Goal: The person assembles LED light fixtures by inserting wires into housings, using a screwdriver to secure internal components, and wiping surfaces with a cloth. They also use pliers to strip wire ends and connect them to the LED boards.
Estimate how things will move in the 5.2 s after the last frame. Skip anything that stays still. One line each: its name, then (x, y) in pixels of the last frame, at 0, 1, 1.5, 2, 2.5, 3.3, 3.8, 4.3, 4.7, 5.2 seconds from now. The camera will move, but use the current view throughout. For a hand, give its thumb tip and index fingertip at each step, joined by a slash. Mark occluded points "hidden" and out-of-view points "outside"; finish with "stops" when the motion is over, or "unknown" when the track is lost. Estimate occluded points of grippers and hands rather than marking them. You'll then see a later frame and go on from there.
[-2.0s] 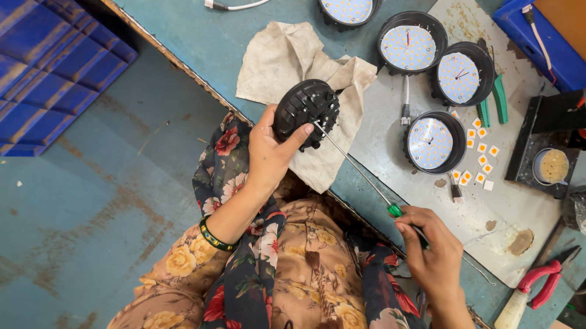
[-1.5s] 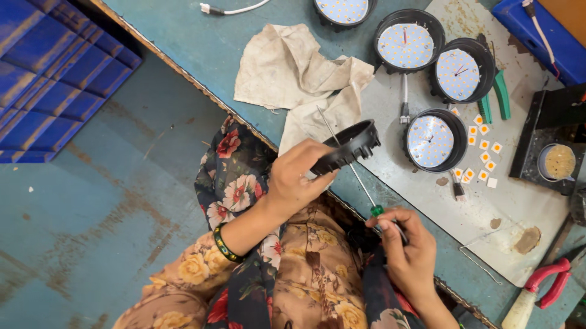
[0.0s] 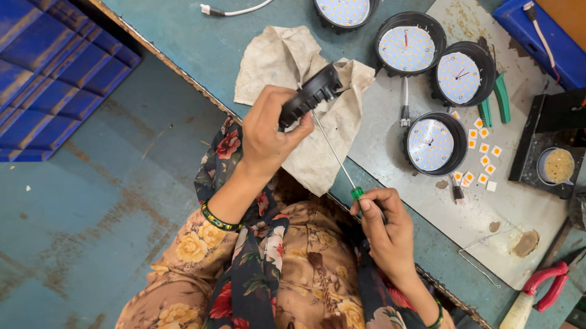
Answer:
black round LED housing: (309, 96) (325, 143) (335, 152) (337, 154) (298, 127) (303, 118) stops
green-handled screwdriver: (343, 169) (357, 107) stops
white cable with connector: hidden (380, 166) (378, 172) (379, 173) (393, 160) (339, 130) (338, 134) (352, 143) (358, 136) (354, 135)
left hand: (308, 112)/(293, 100) (323, 158)/(314, 139) (332, 174)/(321, 153) (333, 177)/(320, 158) (297, 135)/(285, 116) (311, 132)/(297, 121) (312, 130)/(297, 121) (309, 129)/(295, 122) (313, 132)/(298, 122) (309, 130)/(295, 116)
right hand: (365, 204)/(363, 201) (362, 166)/(373, 141) (343, 174)/(371, 135) (344, 173)/(371, 137) (363, 152)/(370, 126) (329, 132)/(329, 121) (328, 137)/(324, 129) (333, 141)/(332, 137) (333, 136)/(330, 128) (340, 130)/(338, 119)

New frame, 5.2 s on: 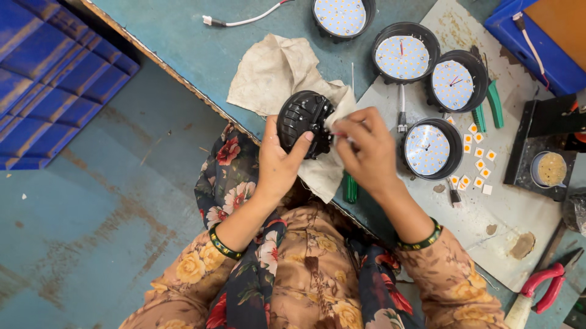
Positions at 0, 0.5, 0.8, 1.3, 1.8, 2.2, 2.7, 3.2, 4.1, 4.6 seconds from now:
black round LED housing: (304, 124) (296, 123) (298, 124) (302, 128) (322, 146) (325, 149) (337, 159) stops
white cable with connector: (353, 139) (385, 126) (371, 140) (364, 175) (361, 176) (363, 179) (360, 180) (342, 202) (348, 202) (350, 206)
left hand: (309, 134)/(295, 122) (294, 130)/(284, 120) (296, 130)/(286, 119) (303, 141)/(289, 129) (324, 167)/(310, 151) (327, 170)/(312, 157) (330, 181)/(318, 168) (327, 177)/(322, 178) (329, 175)/(320, 178) (326, 178)/(317, 178)
right hand: (339, 135)/(337, 124) (377, 130)/(369, 104) (367, 143)/(360, 131) (351, 167)/(353, 161) (347, 166)/(351, 160) (348, 168)/(353, 163) (348, 174)/(349, 173) (350, 174)/(348, 159) (350, 176)/(345, 162) (350, 177)/(344, 168)

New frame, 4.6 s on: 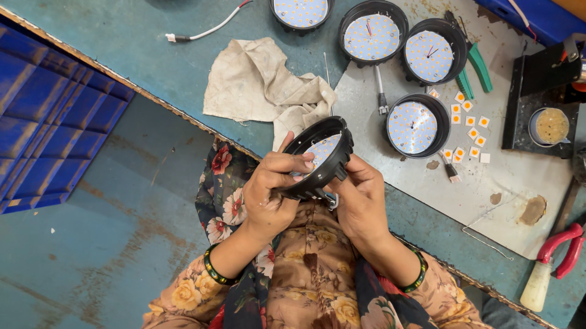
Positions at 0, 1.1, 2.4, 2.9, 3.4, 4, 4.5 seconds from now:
black round LED housing: (316, 157) (315, 158) (302, 134) (310, 143) (314, 147) (315, 148) (307, 141)
white cable with connector: (333, 201) (333, 203) (332, 185) (333, 188) (336, 191) (335, 194) (333, 168)
left hand: (303, 176)/(290, 179) (301, 178)/(290, 180) (301, 160)/(286, 149) (309, 167)/(296, 152) (311, 170)/(299, 159) (312, 171)/(299, 161) (307, 164)/(293, 153)
right hand: (330, 172)/(323, 163) (329, 173)/(323, 163) (323, 165)/(321, 168) (325, 159)/(320, 164) (329, 164)/(324, 166) (331, 162)/(326, 161) (327, 167)/(333, 165)

